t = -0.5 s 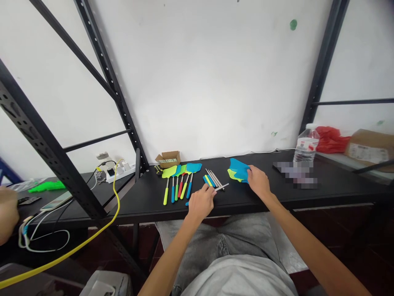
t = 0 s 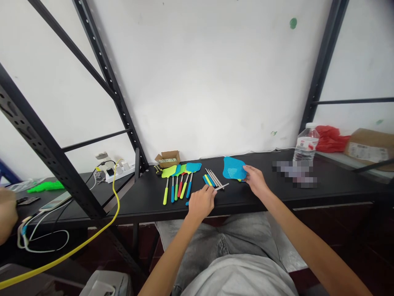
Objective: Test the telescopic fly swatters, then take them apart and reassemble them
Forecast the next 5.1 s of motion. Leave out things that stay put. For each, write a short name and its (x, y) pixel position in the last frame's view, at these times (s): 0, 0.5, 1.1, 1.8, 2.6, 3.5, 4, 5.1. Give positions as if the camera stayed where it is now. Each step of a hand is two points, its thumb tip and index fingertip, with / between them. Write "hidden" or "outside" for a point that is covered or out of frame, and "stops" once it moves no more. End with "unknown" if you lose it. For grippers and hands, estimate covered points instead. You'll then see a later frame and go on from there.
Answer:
blue fly swatter head: (235, 169) (244, 173) (235, 176) (246, 172) (242, 175) (244, 178) stops
right hand: (243, 167)/(243, 167) (247, 162)/(248, 162) (237, 180)/(235, 166) (246, 171)/(244, 160) (244, 183)/(247, 185) (245, 186)/(243, 184) (241, 179)/(238, 177) (239, 181)/(235, 176)

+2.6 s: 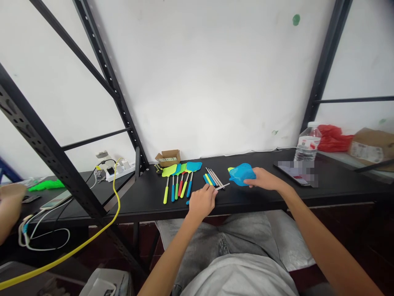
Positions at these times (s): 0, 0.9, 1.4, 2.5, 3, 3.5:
right hand: (245, 183)/(248, 184) (246, 185)/(244, 183) (242, 179)/(238, 176) (239, 180)/(235, 175) (237, 180)/(232, 171) (237, 181)/(232, 173)

